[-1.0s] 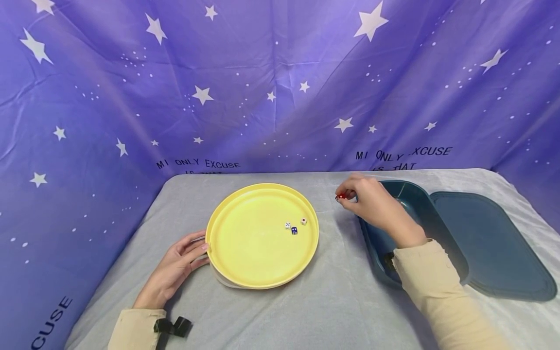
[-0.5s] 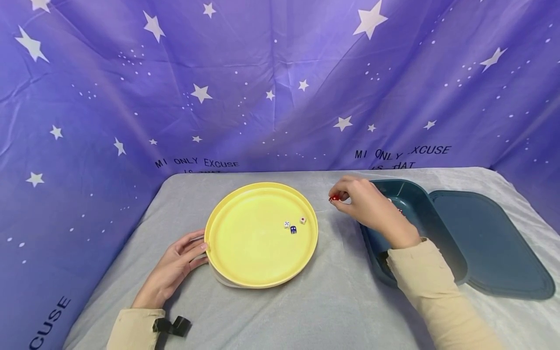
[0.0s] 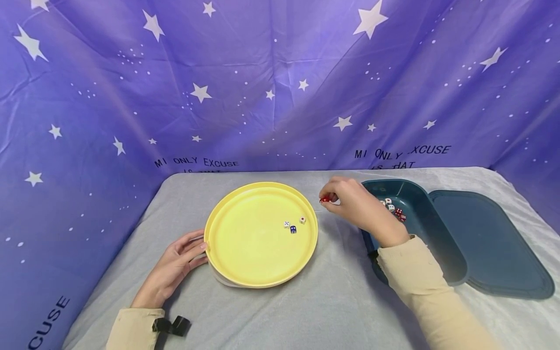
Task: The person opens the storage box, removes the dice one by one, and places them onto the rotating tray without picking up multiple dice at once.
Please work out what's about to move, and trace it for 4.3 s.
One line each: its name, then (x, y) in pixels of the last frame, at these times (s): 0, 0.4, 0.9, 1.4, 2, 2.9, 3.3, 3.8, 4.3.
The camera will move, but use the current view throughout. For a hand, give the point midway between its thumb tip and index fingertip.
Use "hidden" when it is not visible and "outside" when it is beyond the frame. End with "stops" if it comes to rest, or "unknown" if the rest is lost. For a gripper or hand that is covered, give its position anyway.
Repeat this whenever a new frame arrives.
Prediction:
translucent red die: (326, 199) (317, 204) (306, 214) (302, 219) (300, 221) stops
right hand: (326, 203) (315, 209) (306, 219) (302, 224) (301, 226) (308, 218) (313, 210) (326, 207) (339, 204)

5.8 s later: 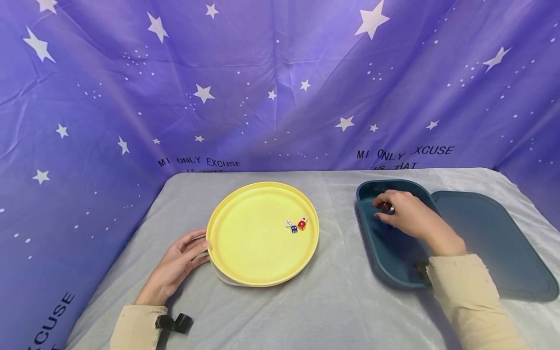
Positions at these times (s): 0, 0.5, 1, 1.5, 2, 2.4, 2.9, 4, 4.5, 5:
blue die with white pips: (392, 223) (392, 223) (392, 223) (392, 223) (393, 223) (393, 225) (394, 225) (389, 220) (383, 215) (376, 210)
right hand: (379, 214) (384, 217) (390, 221) (396, 225) (397, 225) (397, 226) (397, 227) (393, 222) (386, 217) (380, 212)

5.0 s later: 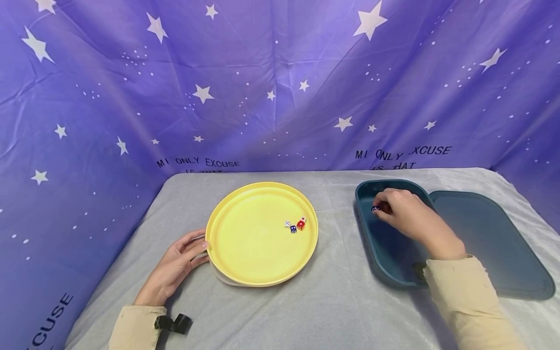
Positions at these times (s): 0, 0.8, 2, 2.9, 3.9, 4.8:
blue die with white pips: (374, 209) (358, 209) (324, 211) (310, 222) (300, 231) (299, 237)
right hand: (378, 212) (361, 212) (327, 217) (312, 226) (299, 235) (304, 232)

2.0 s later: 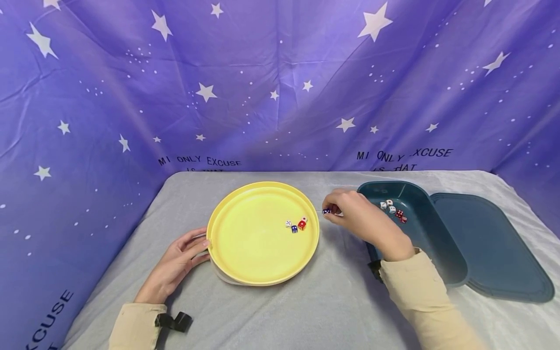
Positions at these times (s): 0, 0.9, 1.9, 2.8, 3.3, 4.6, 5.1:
blue die with white pips: (326, 211) (312, 222) (301, 231) (300, 236) stops
right hand: (329, 217) (313, 226) (301, 235) (306, 232) (313, 226) (337, 211) (347, 208)

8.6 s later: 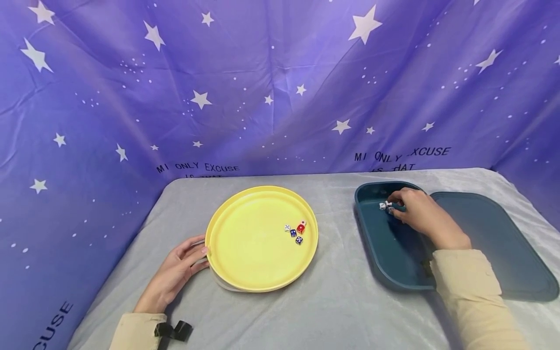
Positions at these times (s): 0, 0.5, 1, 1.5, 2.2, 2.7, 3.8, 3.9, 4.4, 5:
small red die: hidden hidden hidden hidden (398, 226) (396, 224) (386, 214) (385, 214) (376, 208) (362, 210)
right hand: (394, 207) (399, 211) (401, 216) (402, 218) (403, 227) (403, 224) (389, 216) (388, 215) (378, 212) (365, 213)

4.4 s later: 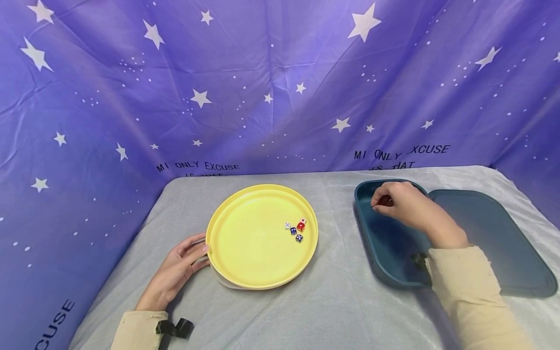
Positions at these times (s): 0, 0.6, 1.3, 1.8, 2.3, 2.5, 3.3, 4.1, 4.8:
small red die: (375, 206) (362, 208) (345, 205) (329, 204) (318, 211) (313, 215) (304, 225) (303, 234) (306, 239)
right hand: (378, 209) (365, 211) (349, 208) (333, 208) (320, 214) (315, 217) (306, 229) stops

